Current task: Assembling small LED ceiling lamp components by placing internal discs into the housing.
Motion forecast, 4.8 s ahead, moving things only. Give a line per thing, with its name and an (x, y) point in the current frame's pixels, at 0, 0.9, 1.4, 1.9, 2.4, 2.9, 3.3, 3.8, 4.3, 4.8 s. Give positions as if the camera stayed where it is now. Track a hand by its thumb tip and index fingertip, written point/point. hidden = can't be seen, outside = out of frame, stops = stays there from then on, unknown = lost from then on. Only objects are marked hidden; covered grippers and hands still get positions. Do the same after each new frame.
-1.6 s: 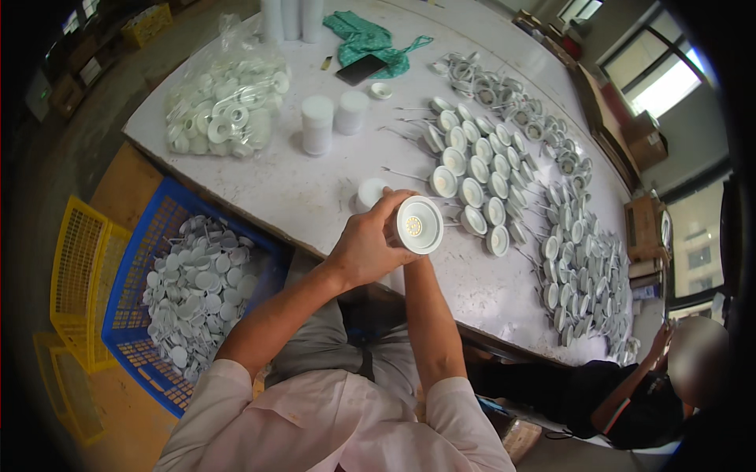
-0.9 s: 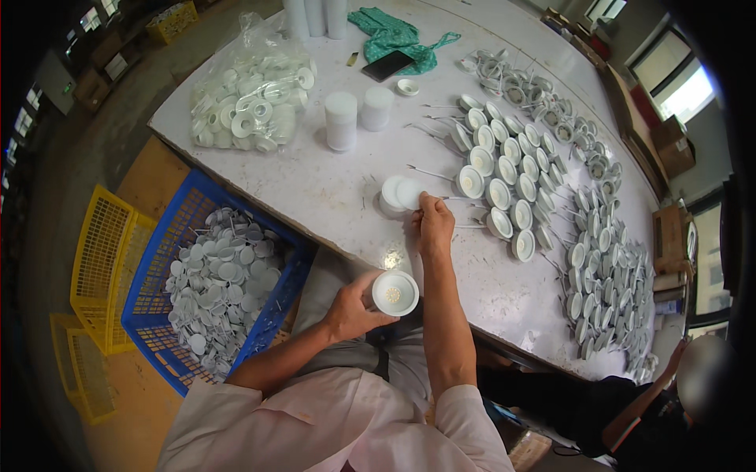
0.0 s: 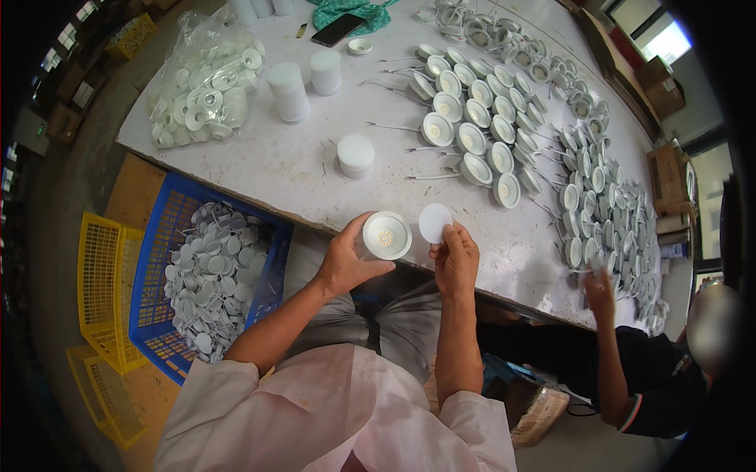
white round LED lamp housing: (386, 236) (396, 245) (395, 247) (343, 246) hidden hidden hidden hidden hidden hidden
white translucent diffuser disc: (435, 223) (396, 246) (395, 247) (342, 246) hidden hidden hidden hidden hidden hidden
white round LED lamp housing: hidden (519, 265) (519, 265) (519, 265) (519, 265) (477, 269) (380, 294) (334, 258) (330, 257) (338, 254)
white translucent diffuser disc: (356, 150) (356, 150) (356, 150) (356, 150) (356, 150) (356, 150) (356, 150) (356, 150) (356, 152) (386, 170)
left hand: (391, 266)/(377, 217) (393, 248)/(388, 224) (393, 246)/(387, 225) (342, 247)/(330, 224) (187, 272)/(190, 272) (298, 276)/(295, 242) (369, 328)/(380, 263) (346, 292)/(329, 237) (342, 286)/(322, 238) (347, 281)/(330, 234)
right hand: (446, 226)/(438, 223) (410, 246)/(411, 237) (408, 247)/(410, 243) (430, 261)/(443, 249) (502, 263)/(534, 255) (451, 284)/(499, 251) (376, 318)/(391, 265) (386, 214)/(396, 189) (371, 145)/(383, 161) (402, 170)/(397, 178)

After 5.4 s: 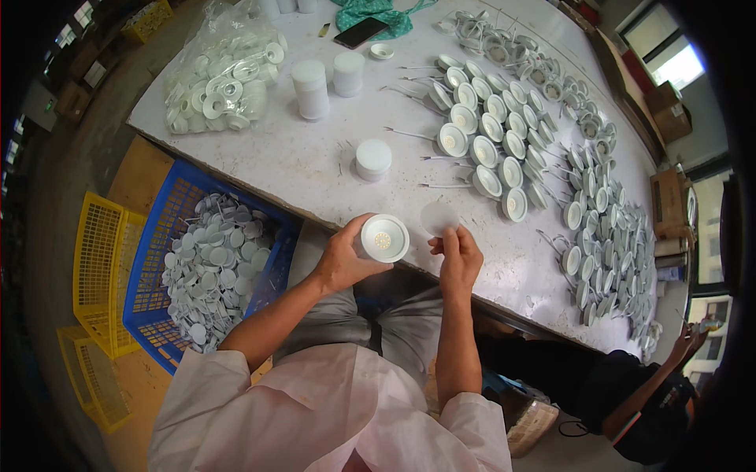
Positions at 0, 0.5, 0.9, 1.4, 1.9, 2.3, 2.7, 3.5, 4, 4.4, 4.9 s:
white round LED lamp housing: (385, 238) (403, 245) (401, 247) (401, 251) (396, 250) (305, 239) hidden hidden hidden hidden hidden
white translucent diffuser disc: (439, 219) (406, 246) (402, 247) (401, 251) (396, 250) (305, 239) hidden hidden hidden hidden hidden
white round LED lamp housing: hidden hidden hidden hidden hidden hidden hidden (510, 240) (419, 265) (358, 260) (351, 268)
left hand: (384, 267)/(376, 217) (401, 275)/(397, 224) (398, 255)/(395, 225) (396, 250)/(395, 227) (390, 250)/(391, 228) (313, 246)/(299, 225) (185, 288)/(181, 289) (312, 271)/(315, 264) (409, 300)/(414, 242) (365, 295)/(362, 240) (356, 297)/(348, 249)
right hand: (443, 232)/(440, 225) (419, 273)/(412, 249) (410, 276)/(406, 250) (404, 277)/(403, 254) (401, 274)/(398, 255) (409, 268)/(409, 251) (423, 259)/(423, 243) (498, 244)/(533, 240) (408, 286)/(446, 249) (370, 285)/(380, 229) (384, 154)/(396, 167)

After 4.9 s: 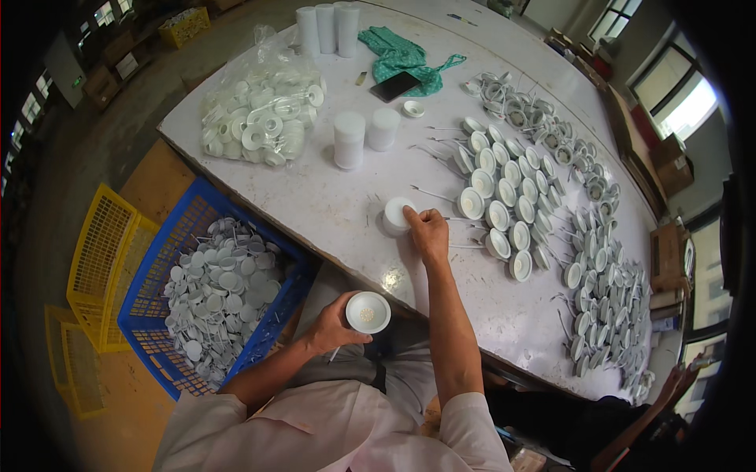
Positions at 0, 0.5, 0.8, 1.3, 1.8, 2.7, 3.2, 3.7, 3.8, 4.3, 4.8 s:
white round LED lamp housing: (367, 313) (370, 309) (378, 293) (404, 284) (418, 293) (409, 297) (336, 287) hidden hidden hidden hidden
white translucent diffuser disc: (400, 211) (421, 219) (438, 240) (447, 282) (423, 295) (414, 298) (341, 287) hidden hidden hidden hidden
white round LED lamp housing: hidden hidden hidden hidden hidden hidden (536, 335) (530, 340) (531, 338) (420, 296) (381, 290)
left hand: (370, 340)/(366, 295) (373, 336)/(366, 290) (382, 318)/(372, 273) (408, 309)/(402, 264) (416, 319)/(416, 271) (409, 301)/(410, 276) (325, 273)/(333, 264) (208, 297)/(203, 287) (192, 300)/(184, 292) (385, 320)/(389, 272) (387, 310)/(377, 263)
right hand: (408, 210)/(418, 223) (428, 220)/(425, 232) (443, 246)/(440, 252) (452, 285)/(445, 287) (431, 296)/(431, 292) (419, 297)/(427, 297) (453, 315)/(470, 305) (517, 338)/(548, 338) (518, 336)/(550, 336) (403, 315)/(445, 272) (398, 299)/(431, 258)

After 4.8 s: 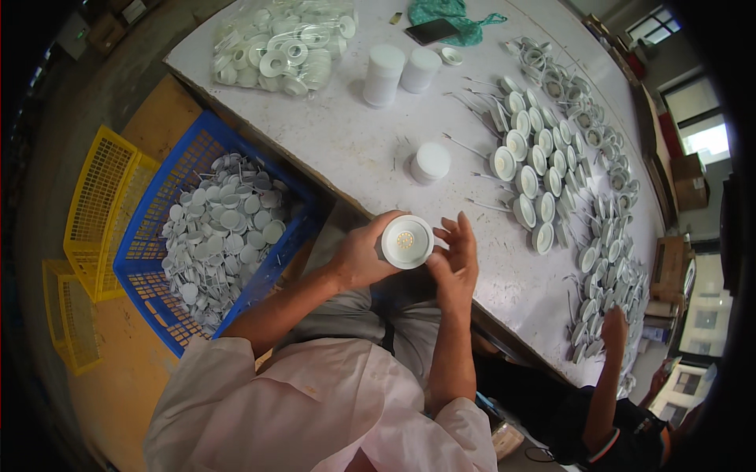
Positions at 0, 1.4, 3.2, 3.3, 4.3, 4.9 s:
white round LED lamp housing: (406, 242) (412, 236) (434, 248) (434, 248) (432, 249) (407, 245)
white translucent diffuser disc: (433, 159) (474, 205) (433, 247) (433, 247) (431, 248) (406, 245)
left hand: (407, 265)/(402, 211) (408, 262)/(405, 210) (424, 248)/(425, 222) (424, 248)/(425, 222) (419, 239)/(422, 223) (390, 259)/(395, 217)
right hand: (422, 254)/(459, 214) (477, 214)/(474, 214) (430, 271)/(434, 253) (430, 271)/(434, 253) (428, 273)/(431, 253) (419, 274)/(417, 256)

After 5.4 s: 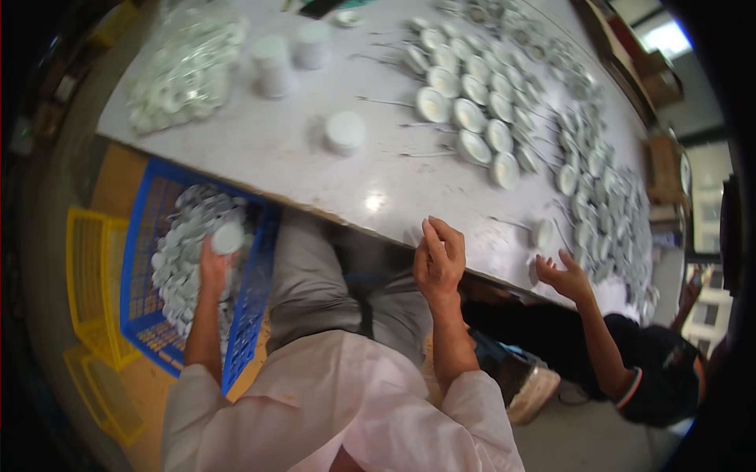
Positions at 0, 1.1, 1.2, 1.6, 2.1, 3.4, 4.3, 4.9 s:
white round LED lamp housing: (542, 232) (391, 211) (364, 220) (315, 221) (303, 224) (366, 217) stops
white translucent diffuser disc: (345, 129) (345, 129) (345, 129) (345, 129) (367, 125) (369, 215) (364, 218) (363, 219)
left hand: (204, 239)/(221, 231) (357, 246)/(339, 201) (365, 244)/(354, 192) (345, 234)/(320, 189) (339, 242)/(309, 191) (373, 238)/(369, 192) (364, 216)/(364, 193) (359, 216)/(360, 193)
right hand: (428, 243)/(427, 223) (382, 226)/(421, 176) (354, 239)/(387, 180) (376, 150)/(401, 125) (376, 123)/(383, 122) (384, 241)/(382, 217) (376, 243)/(376, 221) (376, 242)/(373, 223)

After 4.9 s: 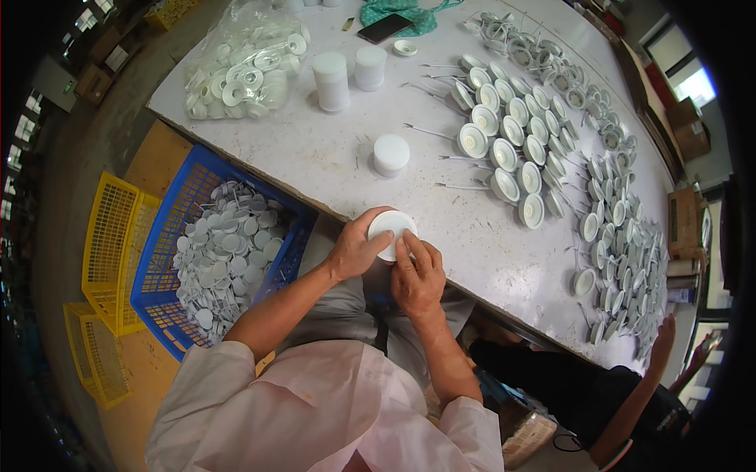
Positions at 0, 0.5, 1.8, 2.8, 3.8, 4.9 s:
white translucent diffuser disc: (391, 150) (391, 150) (398, 151) (430, 227) (456, 261) (462, 250)
left hand: (389, 234)/(393, 213) (386, 234)/(389, 215) (232, 275)/(217, 265) (429, 228)/(426, 231) (447, 265)/(431, 270) (452, 251)/(451, 247)
right hand: (400, 261)/(401, 241) (396, 265)/(395, 242) (401, 156)/(418, 154) (439, 232)/(436, 235) (461, 259)/(457, 263) (470, 253)/(465, 256)

